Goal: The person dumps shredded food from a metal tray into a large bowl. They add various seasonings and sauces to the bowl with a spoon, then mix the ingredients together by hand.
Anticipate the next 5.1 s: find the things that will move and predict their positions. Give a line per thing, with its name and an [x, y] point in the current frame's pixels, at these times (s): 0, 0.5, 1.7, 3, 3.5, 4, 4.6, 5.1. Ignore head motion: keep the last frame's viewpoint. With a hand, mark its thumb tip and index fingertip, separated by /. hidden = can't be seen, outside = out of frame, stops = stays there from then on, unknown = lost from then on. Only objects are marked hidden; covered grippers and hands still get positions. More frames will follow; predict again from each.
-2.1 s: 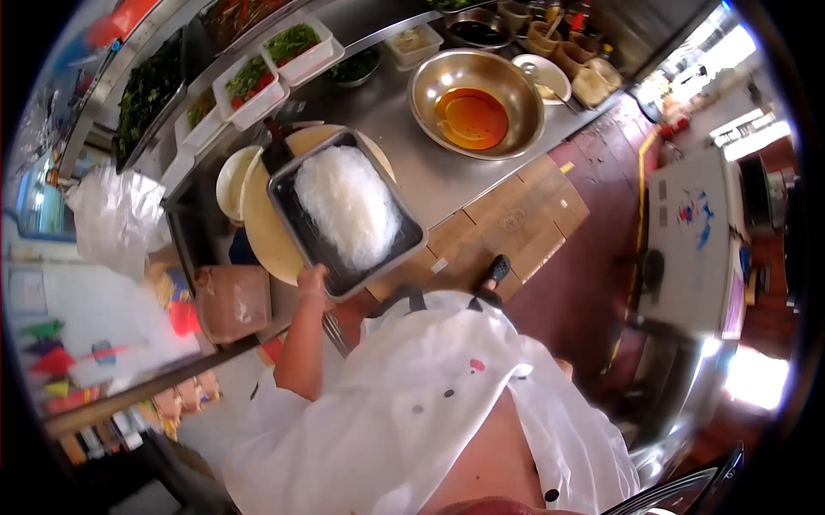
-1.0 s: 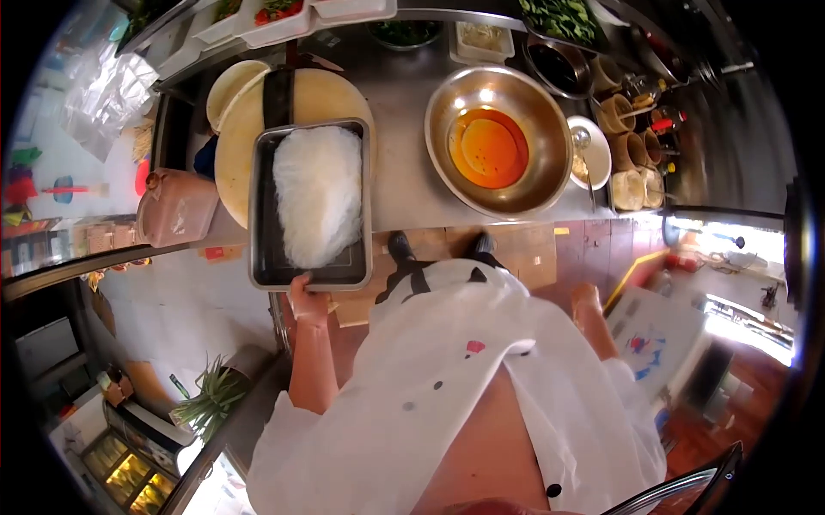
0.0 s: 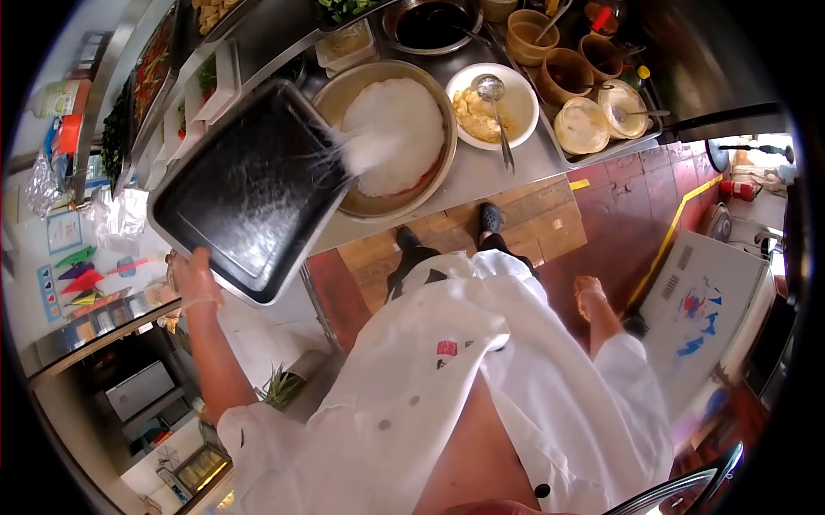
rectangular metal tray: [251, 193] [295, 148] [267, 154] [238, 216] hidden hidden hidden hidden
clump of white shredded noodles: [389, 136] [395, 137] [395, 137] [395, 137] [373, 154] [511, 276] [615, 457] [596, 455]
large steel mixing bowl: [383, 139] [383, 139] [383, 139] [383, 139] [365, 164] [526, 287] [610, 470] [593, 465]
left hand: [200, 251]/[193, 240] [223, 213]/[198, 174] [206, 243]/[187, 230] [324, 208]/[331, 207] [327, 215]/[339, 212] [456, 336]/[458, 328] [616, 467]/[617, 468] [597, 476]/[598, 472]
right hand: [575, 282]/[575, 285] [564, 289]/[564, 286] [358, 148]/[366, 145] [476, 278]/[481, 274] [460, 430]/[461, 427] [500, 458]/[496, 454] [503, 490]/[502, 489] [581, 513]/[583, 511]

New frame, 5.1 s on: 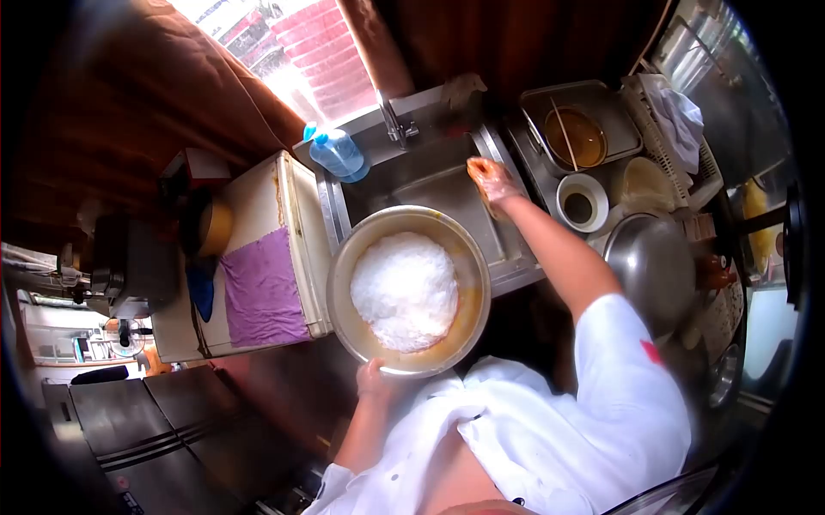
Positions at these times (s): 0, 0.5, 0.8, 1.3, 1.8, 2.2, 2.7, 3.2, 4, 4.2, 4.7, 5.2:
clump of white shredded noodles: [404, 291] [397, 296] [397, 296] [396, 293] [398, 289] [399, 289] [398, 290] [398, 288] [399, 288] [401, 289] [399, 287] [408, 318]
large steel mixing bowl: [409, 291] [400, 298] [399, 298] [397, 295] [398, 291] [400, 292] [398, 292] [400, 291] [401, 293] [402, 294] [401, 292] [410, 322]
left hand: [379, 360]/[380, 357] [374, 354]/[373, 352] [370, 356]/[368, 356] [370, 355]/[366, 352] [368, 354]/[367, 350] [370, 355]/[371, 352] [368, 351]/[369, 347] [369, 354]/[369, 349] [369, 354]/[370, 349] [369, 356]/[369, 350] [372, 357]/[372, 353] [407, 389]/[410, 386]
right hand: [469, 169]/[466, 166] [412, 142]/[413, 143] [432, 169]/[430, 177] [414, 181]/[412, 186] [382, 198]/[380, 210] [405, 187]/[399, 199] [411, 184]/[412, 187] [393, 184]/[391, 191] [427, 140]/[427, 155] [420, 126]/[415, 147] [426, 143]/[423, 159] [416, 211]/[401, 224]

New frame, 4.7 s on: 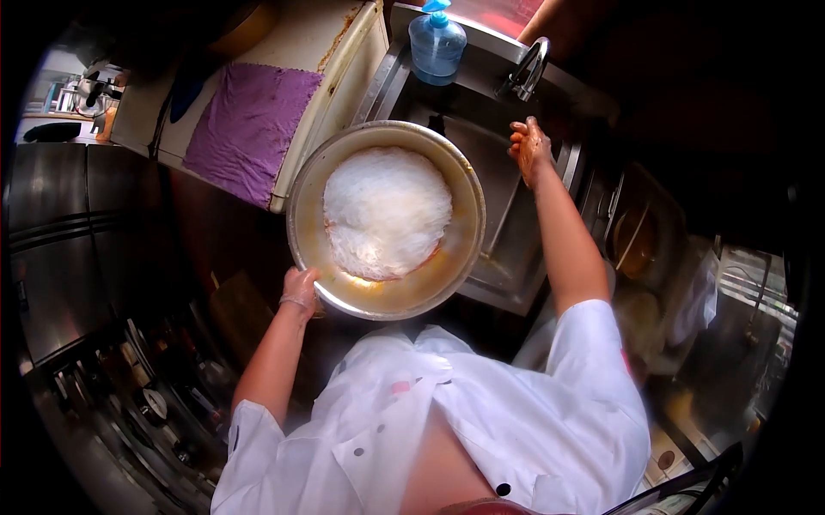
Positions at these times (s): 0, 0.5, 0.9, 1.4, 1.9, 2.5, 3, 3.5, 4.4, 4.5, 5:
clump of white shredded noodles: [387, 212] [383, 241] [281, 322] [211, 390] [207, 447] [196, 428] [184, 431] stops
large steel mixing bowl: [385, 220] [385, 247] [278, 318] [210, 390] [204, 447] [193, 427] [184, 433] stops
chili-oil-coated metal spoon: hidden hidden hidden hidden [143, 399] [143, 399] [141, 406] [139, 392] [146, 417] [139, 410] [139, 401]
left hand: [318, 272]/[320, 267] [328, 316]/[332, 313] [261, 392]/[265, 385] [229, 439]/[230, 434] [212, 468]/[213, 466] [204, 455]/[206, 455] [189, 458]/[191, 458] stops
right hand: [531, 118]/[513, 127] [497, 203]/[467, 198] [219, 396]/[210, 385] [170, 431]/[176, 428] [159, 451]/[163, 450] [142, 411]/[146, 409] [133, 411]/[134, 407] [135, 396]/[136, 396] [139, 418]/[141, 417] [135, 414]/[137, 412] [136, 404]/[136, 405]

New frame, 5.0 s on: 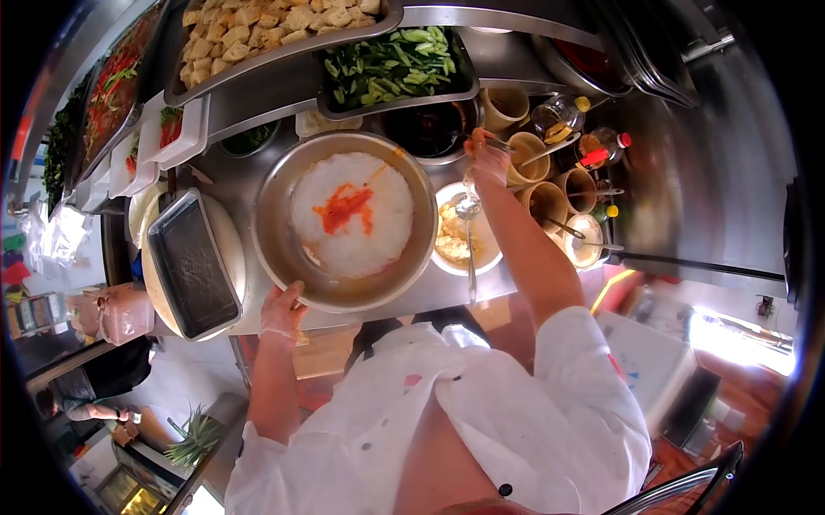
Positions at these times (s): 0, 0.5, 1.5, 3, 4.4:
chili-oil-coated metal spoon: [474, 136] [391, 192] [468, 141] [457, 149] [455, 152]
left hand: [297, 286]/[295, 277] [296, 285]/[296, 276] [296, 286]/[294, 276] [300, 293]/[296, 290] [564, 142]/[548, 134]
right hand: [480, 136]/[482, 140] [421, 233]/[416, 223] [475, 135]/[476, 145] [473, 156]/[465, 161] [633, 278]/[626, 278]

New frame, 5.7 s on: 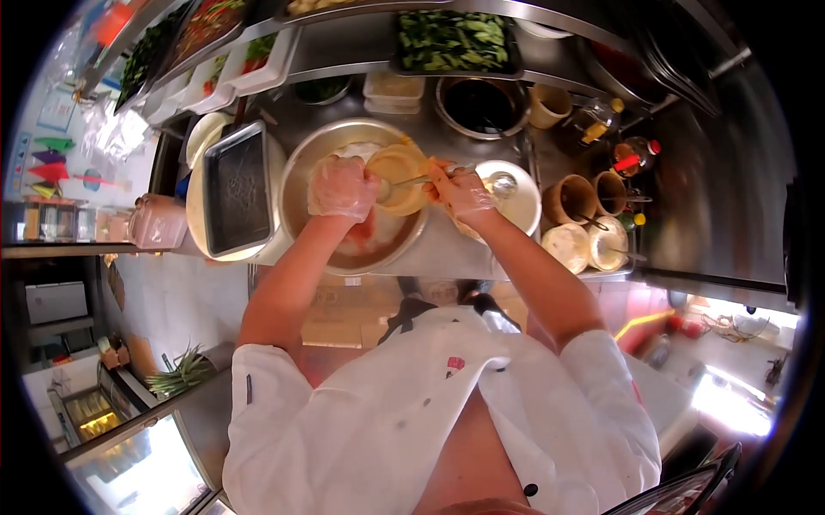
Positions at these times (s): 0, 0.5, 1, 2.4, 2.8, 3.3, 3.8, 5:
light tan seasoning cup: [398, 179] [305, 164] [314, 164] [305, 162] [309, 168] [301, 165] [379, 177] [580, 154]
small shiny steel ladle: [423, 179] [394, 151] [362, 167] [355, 155] [369, 170] [358, 157] [405, 175] [593, 149]
left hand: [368, 174]/[358, 175] [275, 167]/[272, 171] [281, 163]/[276, 166] [269, 164]/[265, 169] [274, 171]/[269, 174] [265, 169]/[261, 172] [347, 177]/[338, 179] [597, 163]/[586, 161]
right hand: [432, 169]/[428, 179] [388, 158]/[385, 160] [347, 174]/[349, 172] [347, 178]/[337, 166] [367, 179]/[374, 175] [351, 191]/[335, 179] [425, 184]/[432, 171] [651, 279]/[642, 278]

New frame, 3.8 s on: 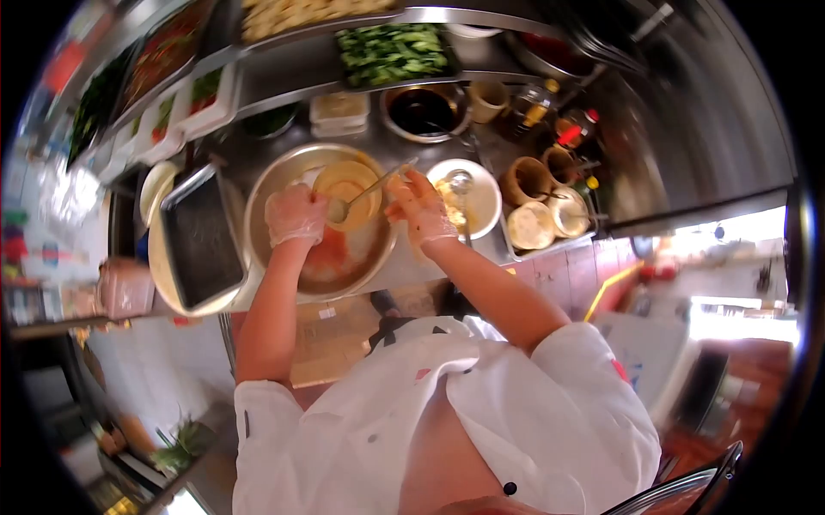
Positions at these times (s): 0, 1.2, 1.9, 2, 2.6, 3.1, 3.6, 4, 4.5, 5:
clump of white shredded noodles: [327, 245] [327, 245] [327, 245] [327, 245] [328, 223] [330, 235] [406, 211] [447, 195] [454, 199] [461, 199]
large steel mixing bowl: [320, 221] [320, 221] [320, 221] [320, 221] [322, 220] [326, 238] [411, 207] [442, 196] [449, 199] [456, 197]
light tan seasoning cup: [347, 194] [525, 137] [509, 140] stops
small shiny steel ladle: [370, 188] [539, 130] stops
small sauce-stained steel ladle: [582, 166] [582, 166] [582, 166] [582, 166] [583, 161] [572, 165] [570, 174] [588, 171] [572, 166] [542, 195]
left hand: [321, 197]/[310, 201] [544, 141]/[534, 141] [519, 183]/[507, 183] [506, 195]/[495, 194] [343, 287]/[349, 288] [326, 308]/[328, 303] [375, 275]/[376, 273] [409, 243]/[404, 239] [413, 239]/[406, 236] [424, 239]/[418, 238]
right hand: [399, 188]/[401, 176] [618, 230]/[609, 233] [569, 200]/[574, 177] [579, 197]/[587, 174] [590, 153]/[588, 157] [574, 164]/[567, 170] [590, 173]/[585, 177] [612, 172]/[603, 178] [608, 177]/[601, 177] [585, 207]/[572, 212]

